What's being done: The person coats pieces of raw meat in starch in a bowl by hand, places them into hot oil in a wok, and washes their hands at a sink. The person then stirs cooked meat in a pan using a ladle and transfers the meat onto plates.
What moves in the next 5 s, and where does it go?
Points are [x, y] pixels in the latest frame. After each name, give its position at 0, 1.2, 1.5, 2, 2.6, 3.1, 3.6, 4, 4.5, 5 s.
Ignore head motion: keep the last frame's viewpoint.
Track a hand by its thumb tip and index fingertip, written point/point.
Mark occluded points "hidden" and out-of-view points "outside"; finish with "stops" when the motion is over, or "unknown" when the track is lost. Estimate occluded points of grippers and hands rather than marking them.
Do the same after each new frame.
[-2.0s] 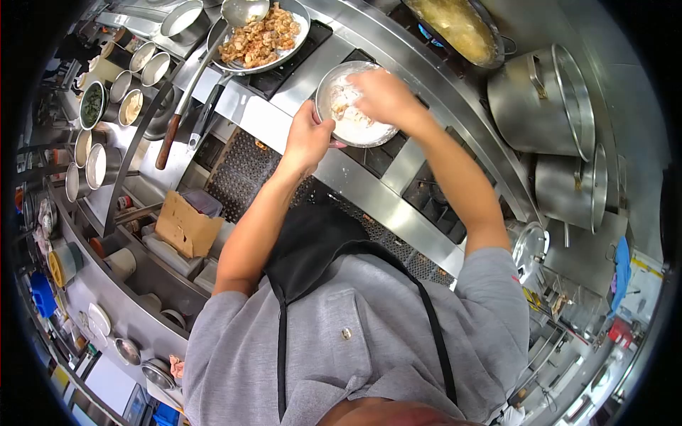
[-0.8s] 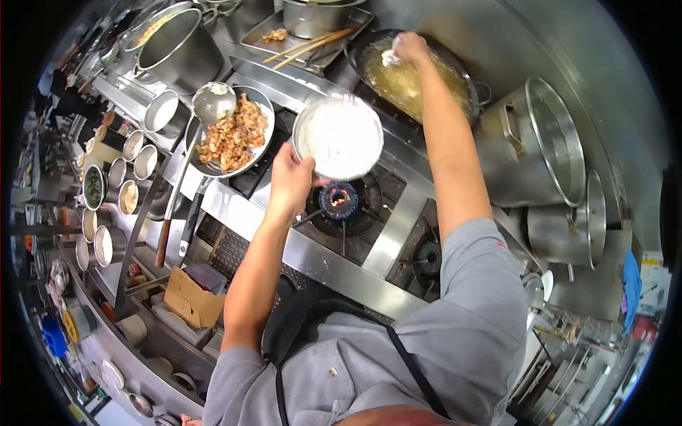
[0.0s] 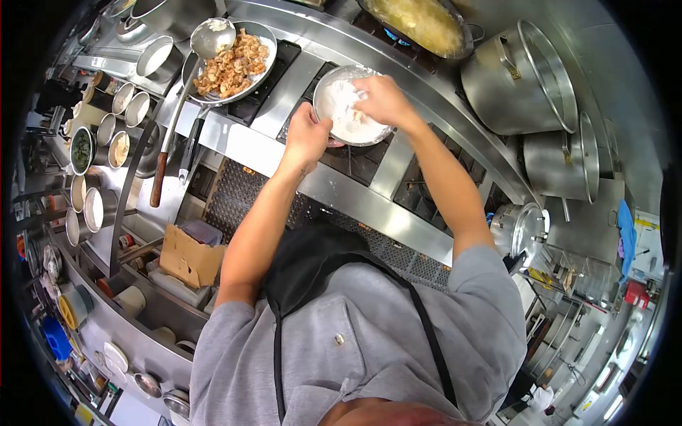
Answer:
steel bowl of starch: [354, 105] [227, 290] [203, 384] [208, 396] stops
clear plastic meat bag: hidden [247, 402] [247, 402] [247, 397] [276, 412] [278, 412] outside [202, 411] [202, 410] [210, 420]
left hand: [330, 119]/[322, 119] [234, 312]/[227, 306] [220, 391]/[218, 389] [249, 401]/[250, 399] [277, 418]/[276, 417] [286, 419]/[286, 418] outside [199, 418]/[196, 416] [198, 417]/[195, 418] outside
right hand: [358, 104]/[353, 92] [239, 186]/[235, 180] [175, 324]/[169, 318] [244, 393]/[235, 388] [275, 417]/[270, 411] [269, 413]/[269, 411] outside [200, 411]/[194, 409] [190, 413]/[189, 413] [198, 416]/[194, 418]

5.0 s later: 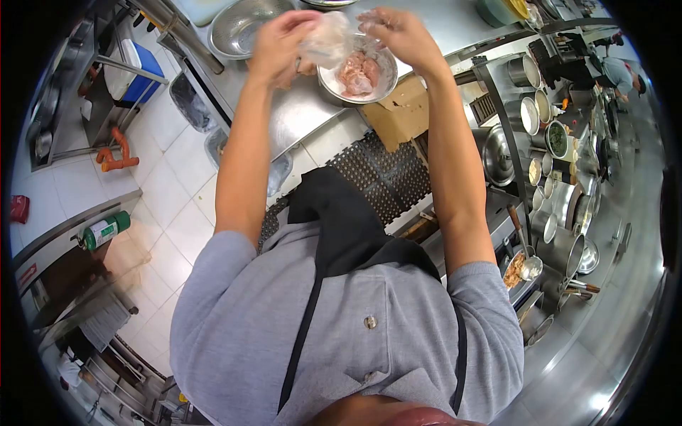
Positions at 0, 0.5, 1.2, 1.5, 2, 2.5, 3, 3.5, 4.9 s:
steel bowl of starch: [358, 70] [354, 70] [358, 78] [405, 122] [462, 202] [469, 233] [476, 239] [481, 238] [483, 331]
clear plastic meat bag: [329, 40] [231, 160] hidden hidden hidden hidden hidden hidden hidden
clump of raw meat pieces: [359, 73] [347, 75] [361, 89] [407, 137] [450, 202] [458, 229] [485, 238] [469, 228] [485, 330]
left hand: [309, 28]/[313, 19] [214, 165]/[215, 163] [333, 85]/[329, 87] [376, 120]/[367, 121] [447, 193]/[443, 188] [458, 220]/[457, 215] [469, 225]/[468, 219] [472, 228]/[471, 225] [485, 321]/[487, 319]
right hand: [366, 40]/[360, 22] [348, 73]/[341, 61] [373, 80]/[353, 54] [400, 128]/[387, 99] [448, 200]/[450, 175] [460, 225]/[470, 209] [495, 243]/[497, 239] [465, 230]/[481, 218] [490, 336]/[498, 332]

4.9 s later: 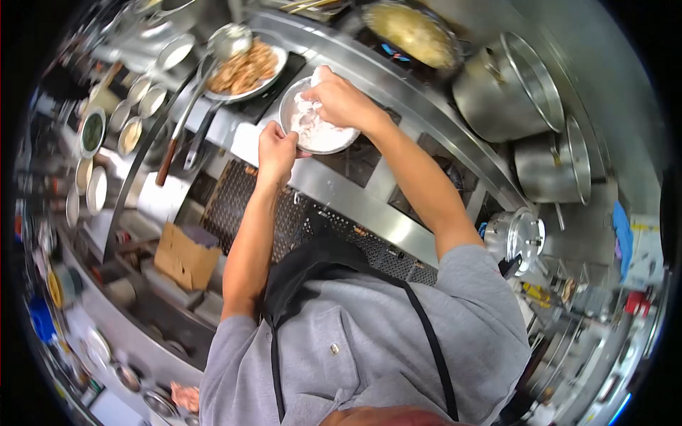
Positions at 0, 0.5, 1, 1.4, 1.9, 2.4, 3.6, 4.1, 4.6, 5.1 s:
steel bowl of starch: [319, 116] [418, 26] [377, 54] [346, 79] [356, 84] [398, 62] [402, 65] [384, 51] [225, 208] [118, 332]
starch-coated meat piece: hidden outside [409, 18] [392, 32] hidden hidden hidden hidden hidden hidden
starch-coated meat piece: hidden hidden hidden hidden [348, 91] [452, 16] hidden hidden hidden hidden
starch-coated meat piece: hidden hidden hidden hidden hidden hidden [419, 34] [441, 13] hidden hidden
left hand: [296, 132]/[287, 136] [395, 34]/[386, 33] unknown
right hand: [317, 106]/[305, 93] outside unknown

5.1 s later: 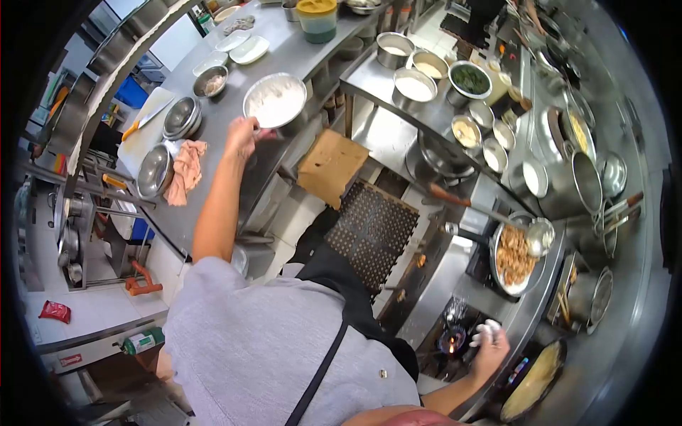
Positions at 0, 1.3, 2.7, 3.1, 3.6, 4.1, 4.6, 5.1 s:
steel bowl of starch: [275, 102] [374, 71] hidden hidden hidden hidden hidden hidden
left hand: [259, 121]/[261, 119] [376, 91]/[371, 94] outside outside outside outside stops
right hand: [487, 329]/[489, 322] [281, 359]/[288, 363] [196, 418]/[195, 416] outside outside outside stops

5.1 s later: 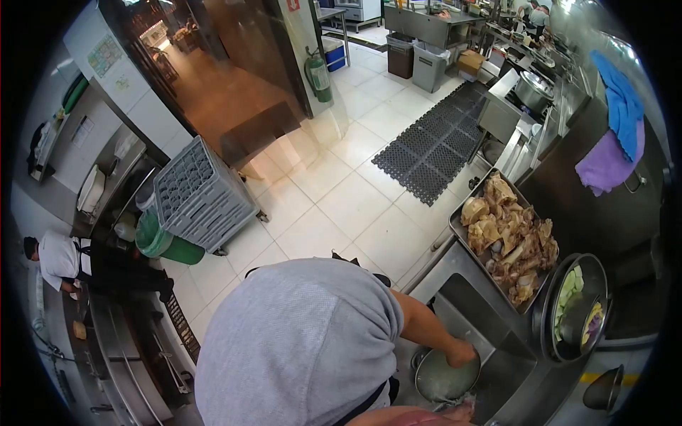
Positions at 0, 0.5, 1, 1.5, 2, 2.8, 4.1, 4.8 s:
left hand: [456, 363]/[464, 358] [458, 402]/[461, 403] [473, 410]/[464, 413] [474, 414]/[467, 416] [477, 409]/[470, 412] [463, 394]/[458, 396] [372, 94]/[369, 98] [461, 28]/[460, 29]
right hand: [475, 402]/[476, 400] [471, 403]/[477, 397] [465, 405]/[469, 404] [468, 404]/[469, 401] [445, 405]/[464, 403] outside [468, 69]/[469, 70] [488, 74]/[491, 77]

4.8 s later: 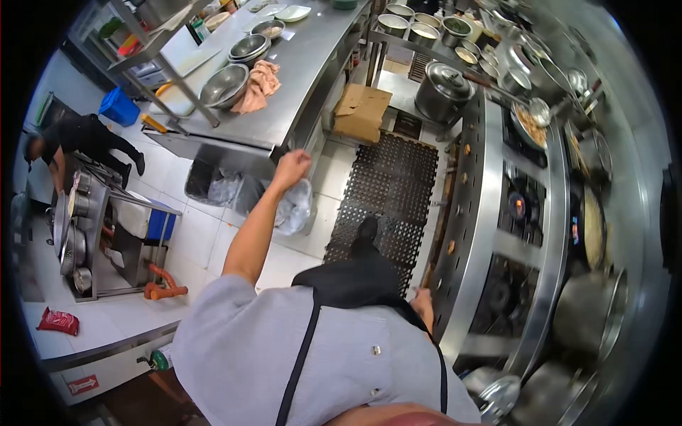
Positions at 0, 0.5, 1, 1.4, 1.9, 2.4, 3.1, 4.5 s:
small steel bowl of pale raw pieces: [269, 31] [274, 22] [299, 42] [285, 59] [285, 59] hidden hidden hidden
long ladle with wooden handle: [507, 94] [507, 94] [507, 94] [507, 94] [507, 94] [511, 94] [524, 133] [539, 130]
frying pan of cooked meat: [529, 126] [529, 126] [529, 126] [529, 126] [529, 126] [529, 126] [529, 121] [539, 115]
left hand: [309, 168]/[308, 166] [264, 23]/[260, 24] [290, 39]/[300, 38] [286, 8]/[277, 8] [285, 26]/[279, 26] [382, 17]/[379, 17] [501, 120]/[498, 114] [574, 122]/[574, 121]
right hand: [406, 300]/[413, 288] [445, 161]/[447, 156] [438, 129]/[437, 129] [423, 102]/[423, 103] [462, 129]/[460, 131] [475, 68]/[483, 89] [513, 129]/[514, 133] [517, 118]/[515, 125]

